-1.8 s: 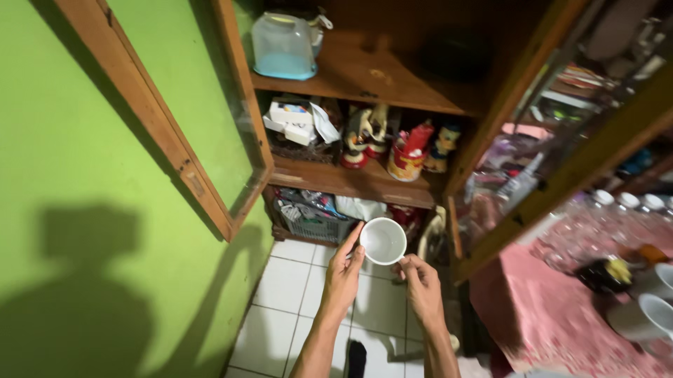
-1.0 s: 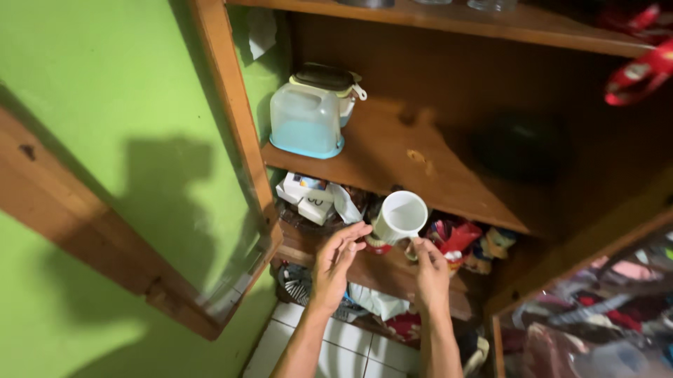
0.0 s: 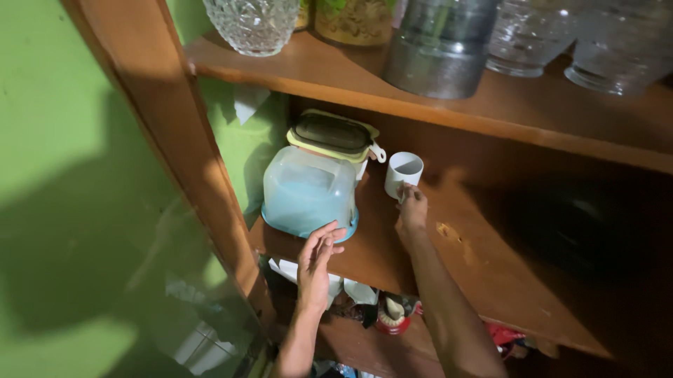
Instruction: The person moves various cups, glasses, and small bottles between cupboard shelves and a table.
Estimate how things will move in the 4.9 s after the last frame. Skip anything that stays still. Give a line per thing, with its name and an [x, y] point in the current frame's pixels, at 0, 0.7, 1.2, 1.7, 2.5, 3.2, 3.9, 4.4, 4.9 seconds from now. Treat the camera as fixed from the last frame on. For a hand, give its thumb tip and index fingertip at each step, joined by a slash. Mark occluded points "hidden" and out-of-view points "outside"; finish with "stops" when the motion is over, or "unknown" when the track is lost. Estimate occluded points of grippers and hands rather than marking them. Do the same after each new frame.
white mug: [404, 174] [393, 160] [388, 148] stops
left hand: [328, 237]/[336, 225] [328, 234]/[337, 221] [328, 246]/[334, 232] [340, 322]/[349, 301] outside outside outside outside outside
right hand: [408, 184]/[402, 185] [395, 170]/[387, 173] [417, 201]/[413, 202] [492, 332]/[477, 318] outside outside outside outside outside

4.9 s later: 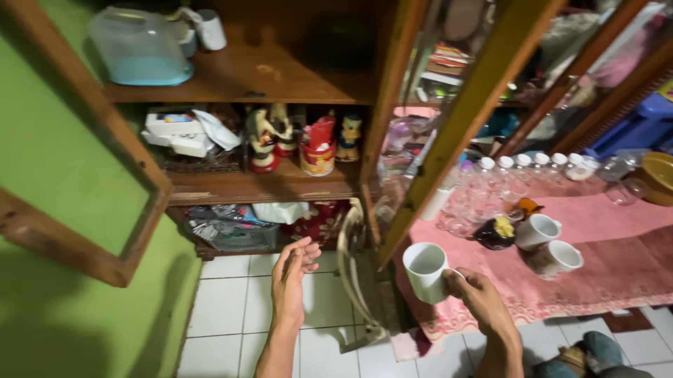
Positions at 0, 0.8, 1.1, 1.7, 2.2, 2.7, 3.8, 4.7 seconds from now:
plain white mug: [427, 272] [286, 178] [264, 116] [239, 48] [242, 48] [244, 46] [233, 31] [233, 31]
left hand: [297, 248]/[310, 240] [162, 221]/[178, 209] [158, 160]/[172, 153] [146, 98]/[159, 95] [148, 96]/[161, 96] [147, 98]/[160, 97] [190, 179]/[201, 190] [344, 210]/[350, 230]
right hand: [450, 275]/[444, 286] [314, 185]/[307, 201] [290, 127]/[286, 141] [251, 57]/[246, 66] [252, 57]/[248, 65] [250, 54]/[247, 62] [294, 158]/[300, 176] [484, 237]/[475, 258]

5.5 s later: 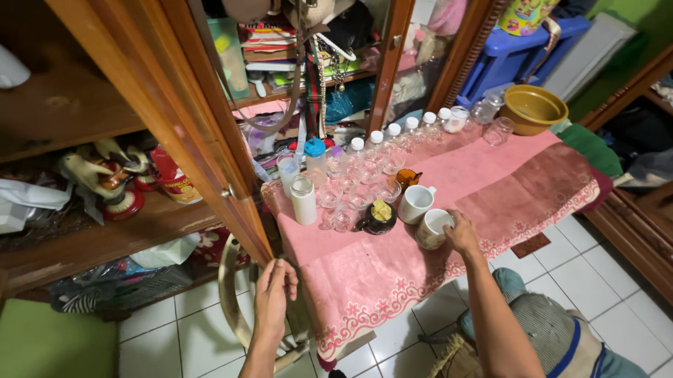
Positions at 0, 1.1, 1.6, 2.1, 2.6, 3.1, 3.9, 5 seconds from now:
white mug with faded print: [434, 229] [286, 335] outside outside [43, 84] [57, 69] [63, 68] [28, 49]
left hand: [279, 262]/[292, 275] [227, 334]/[235, 306] outside/[88, 326] [1, 305]/outside outside outside outside [60, 293]/[80, 280]
right hand: [444, 223]/[447, 207] [312, 304]/[312, 292] [131, 331]/[142, 321] [74, 243]/[94, 259] [84, 93]/[82, 106] [83, 74]/[82, 87] [78, 74]/[91, 80] [212, 248]/[204, 256]

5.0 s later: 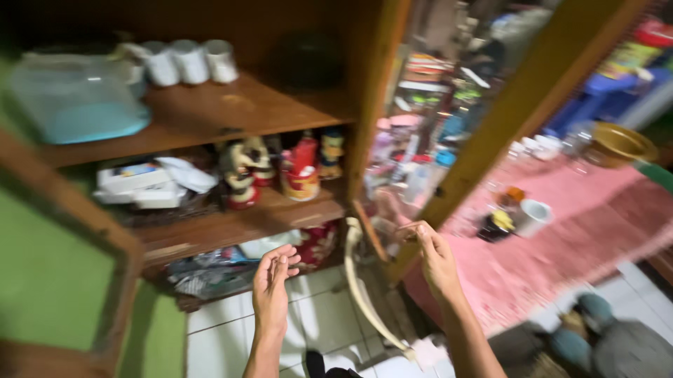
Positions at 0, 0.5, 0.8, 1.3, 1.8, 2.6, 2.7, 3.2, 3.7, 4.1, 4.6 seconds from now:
white mug: [531, 217] [531, 217] [531, 217] [521, 214] [531, 224] [481, 305] [444, 308] [290, 318] [207, 226] [229, 96] [247, 79]
left hand: [282, 257]/[290, 249] [391, 253]/[396, 249] [425, 249]/[428, 247] [434, 250]/[435, 247] [428, 257]/[429, 255] [436, 313]/[409, 268] [431, 334]/[394, 266] [310, 330]/[273, 281] [219, 241]/[191, 211] [157, 189]/[147, 176] [161, 178]/[156, 171]
right hand: [422, 228]/[400, 237] [536, 242]/[521, 246] [540, 231]/[535, 233] [513, 216]/[515, 201] [524, 234]/[535, 225] [476, 283]/[473, 274] [443, 284]/[441, 274] [311, 276]/[315, 279] [252, 218]/[254, 234] [263, 113]/[255, 119] [264, 91]/[260, 97]

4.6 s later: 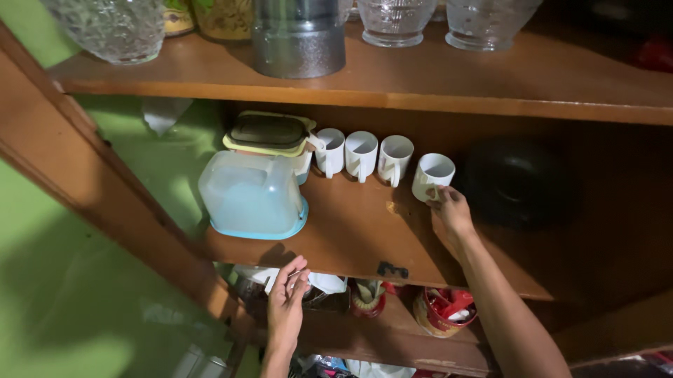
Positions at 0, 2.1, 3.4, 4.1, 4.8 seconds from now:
white mug: [432, 177] [425, 154] stops
right hand: [441, 185]/[432, 188] outside outside outside outside

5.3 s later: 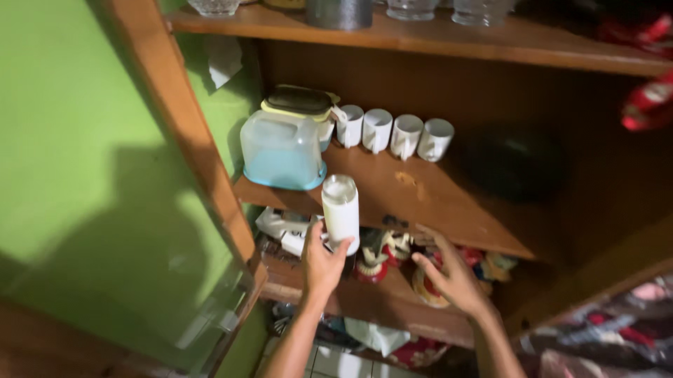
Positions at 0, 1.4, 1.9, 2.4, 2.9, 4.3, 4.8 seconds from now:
white thermos bottle: [341, 214] [362, 135] [366, 128] stops
clear bottle with blue cap: outside outside outside outside outside outside [646, 357]
left hand: [352, 240]/[330, 222] [366, 160]/[347, 146] [366, 175]/[347, 159] [355, 234]/[358, 230] [374, 329]/[381, 322] outside outside
right hand: [415, 256]/[423, 224] [402, 214]/[409, 196] [406, 212]/[410, 203] [440, 241]/[432, 235] [499, 375]/[486, 357] outside [635, 338]/[660, 326]

